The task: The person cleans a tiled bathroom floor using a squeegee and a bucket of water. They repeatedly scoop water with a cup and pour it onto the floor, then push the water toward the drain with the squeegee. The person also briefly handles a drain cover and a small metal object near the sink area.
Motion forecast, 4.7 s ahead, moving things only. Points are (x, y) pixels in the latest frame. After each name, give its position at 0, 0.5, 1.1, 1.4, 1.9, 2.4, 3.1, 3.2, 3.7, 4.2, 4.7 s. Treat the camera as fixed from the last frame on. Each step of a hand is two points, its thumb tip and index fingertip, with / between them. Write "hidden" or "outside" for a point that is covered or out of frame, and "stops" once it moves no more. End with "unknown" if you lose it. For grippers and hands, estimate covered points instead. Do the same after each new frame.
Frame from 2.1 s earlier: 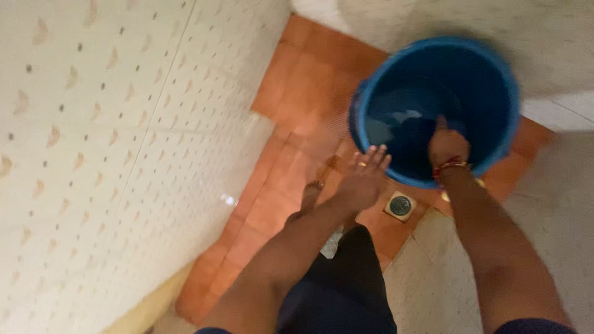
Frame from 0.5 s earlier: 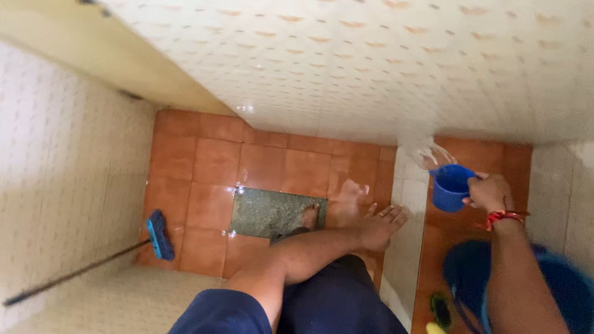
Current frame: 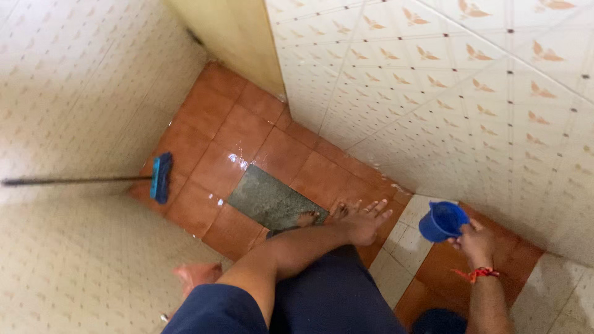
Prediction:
small blue plastic mug: (443, 222) (402, 190) (396, 188) (343, 171) (306, 149) (261, 153) (242, 150) (240, 158) (306, 227) (353, 298) (376, 320)
left hand: (374, 236)/(389, 210) (378, 221)/(382, 193) (348, 211)/(349, 180) (314, 185)/(312, 158) (268, 172)/(261, 147) (219, 169)/(209, 158) (239, 174)/(230, 169) (246, 186)/(236, 184) (339, 251)/(331, 254) (399, 305)/(396, 302) outside
right hand: (462, 227)/(456, 222) (414, 178)/(416, 187) (407, 178)/(406, 187) (348, 154)/(354, 164) (309, 134)/(315, 140) (248, 137)/(256, 136) (230, 146)/(232, 139) (230, 152)/(232, 154) (298, 221)/(299, 223) (344, 295)/(347, 295) (366, 317)/(368, 319)

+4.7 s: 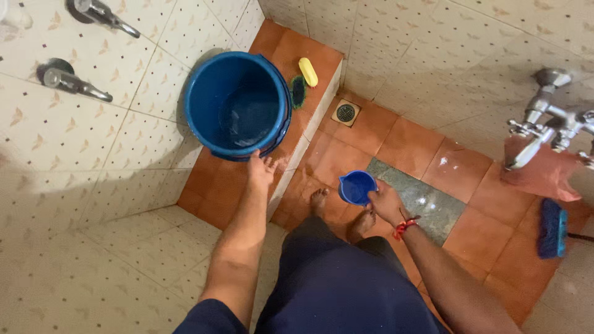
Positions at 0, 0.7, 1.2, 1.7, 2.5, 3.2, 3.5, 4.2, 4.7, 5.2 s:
large blue plastic bucket: (238, 106) (236, 106) (297, 152) (405, 232) (487, 275) (495, 229) (507, 236) (525, 262) (535, 264) outside
small blue plastic mug: (357, 187) (353, 190) (371, 188) (379, 228) (476, 261) outside outside outside outside (557, 308)
left hand: (256, 148)/(261, 147) (234, 137)/(235, 134) (279, 152)/(276, 151) (381, 222)/(377, 219) (488, 267)/(486, 263) (493, 230)/(490, 229) (505, 233)/(506, 234) (518, 263)/(521, 265) (526, 284)/(531, 286) outside
right hand: (371, 192)/(364, 185) (365, 198)/(362, 188) (381, 197)/(378, 188) (390, 233)/(386, 238) (482, 276)/(489, 272) outside outside outside outside (568, 306)/(561, 308)

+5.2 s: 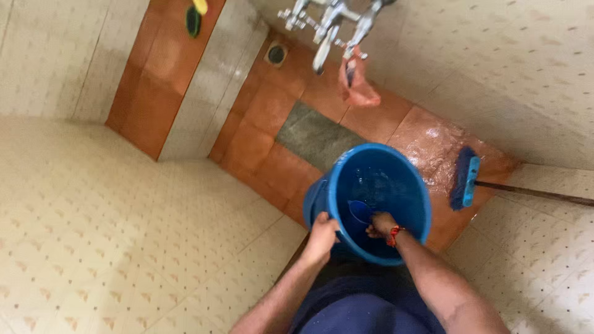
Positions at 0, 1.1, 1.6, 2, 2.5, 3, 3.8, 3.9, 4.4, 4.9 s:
large blue plastic bucket: (371, 204) (327, 217) (328, 228) (346, 238) (346, 234) (362, 220) (342, 248) (337, 260) (335, 284) (334, 272)
small blue plastic mug: (360, 216) (427, 210) (400, 199) (433, 208) (392, 205) (382, 237) (359, 244) (363, 253) (339, 282) (364, 279)
left hand: (337, 224)/(338, 221) (315, 238)/(316, 238) (319, 259)/(323, 258) (339, 272)/(341, 268) (346, 264)/(346, 259) (358, 265)/(356, 260) (353, 290)/(352, 286) (350, 295)/(349, 294) (347, 317)/(345, 314) (350, 317)/(345, 315)
right hand: (369, 215)/(365, 217) (442, 202)/(437, 203) (406, 188)/(404, 185) (442, 194)/(442, 202) (404, 192)/(401, 192) (385, 226)/(385, 229) (365, 236)/(363, 233) (361, 239)/(361, 238) (337, 265)/(338, 269) (366, 267)/(368, 272)

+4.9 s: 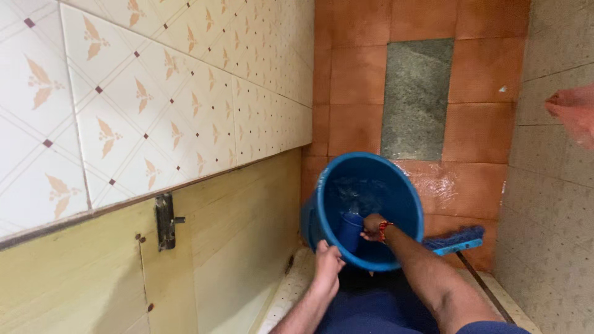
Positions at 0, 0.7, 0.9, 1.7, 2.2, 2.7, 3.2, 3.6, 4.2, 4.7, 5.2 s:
large blue plastic bucket: (364, 212) (366, 198) (353, 200) (381, 191) (461, 204) (468, 173) (415, 139) (419, 116) (472, 133) (455, 125) (367, 83)
small blue plastic mug: (349, 230) (358, 211) (357, 205) (364, 183) (392, 208) (440, 175) (471, 222) (488, 169) (405, 159) (430, 126) (409, 101)
left hand: (338, 252)/(335, 246) (340, 241)/(334, 239) (333, 237)/(332, 234) (352, 224)/(351, 220) (403, 227)/(408, 221) (415, 183)/(420, 180) (385, 143)/(387, 144) (387, 121)/(388, 123) (427, 134)/(425, 133) (406, 129)/(408, 127) (345, 102)/(349, 106)
right hand: (361, 226)/(358, 230) (373, 211)/(369, 198) (367, 195)/(364, 193) (381, 179)/(374, 180) (408, 196)/(400, 196) (457, 185)/(461, 174) (490, 231)/(482, 228) (520, 175)/(507, 180) (413, 160)/(404, 161) (438, 131)/(450, 119) (432, 99)/(427, 93)

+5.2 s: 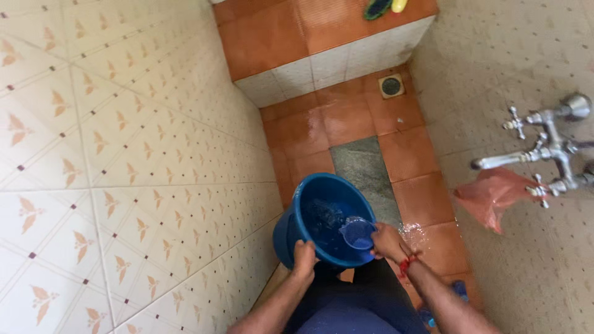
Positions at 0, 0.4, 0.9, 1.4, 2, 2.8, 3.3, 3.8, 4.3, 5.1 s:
large blue plastic bucket: (325, 224) (315, 213) (336, 187) (386, 156) (392, 148) (353, 129) (355, 117) (356, 133) (360, 120) (375, 130)
small blue plastic mug: (359, 234) (311, 192) (318, 172) (346, 200) (374, 150) (396, 204) (398, 152) (400, 178) (342, 137) (347, 149)
left hand: (313, 243)/(317, 244) (297, 236)/(303, 233) (318, 214)/(319, 212) (355, 187)/(353, 182) (354, 167)/(355, 163) (327, 132)/(328, 134) (326, 121)/(330, 123) (326, 129)/(327, 131) (332, 125)/(334, 124) (330, 129)/(334, 127)
right hand: (374, 232)/(370, 224) (319, 176)/(316, 177) (333, 164)/(326, 166) (359, 189)/(355, 194) (387, 152)/(385, 149) (405, 205)/(407, 206) (407, 162)/(403, 159) (406, 188)/(406, 184) (361, 140)/(357, 141) (355, 144)/(356, 144)

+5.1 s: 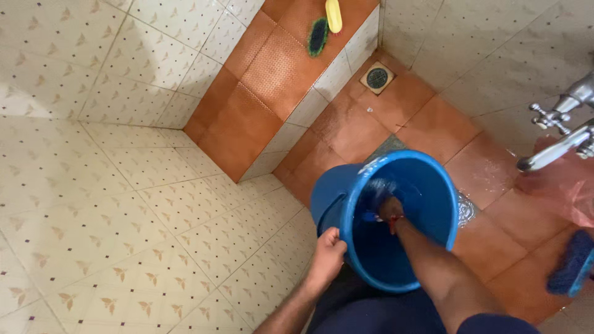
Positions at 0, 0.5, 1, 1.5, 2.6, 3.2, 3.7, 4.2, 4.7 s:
large blue plastic bucket: (390, 219) (340, 206) (315, 217) (315, 201) (316, 113) (258, 92) (240, 132) (255, 119) (260, 91)
small blue plastic mug: (373, 212) (375, 215) (347, 210) (309, 197) (308, 155) (269, 102) (238, 117) (200, 57) (279, 137)
left hand: (345, 244)/(348, 241) (316, 226)/(319, 227) (290, 240)/(293, 241) (286, 227)/(289, 226) (268, 136)/(272, 133) (227, 125)/(228, 123) (230, 162)/(231, 160) (237, 157)/(238, 154) (245, 129)/(244, 126)
right hand: (377, 203)/(379, 200) (393, 215)/(389, 205) (360, 209)/(356, 202) (324, 192)/(324, 196) (320, 160)/(329, 161) (279, 98)/(282, 89) (248, 102)/(246, 105) (216, 42)/(216, 51) (287, 124)/(287, 128)

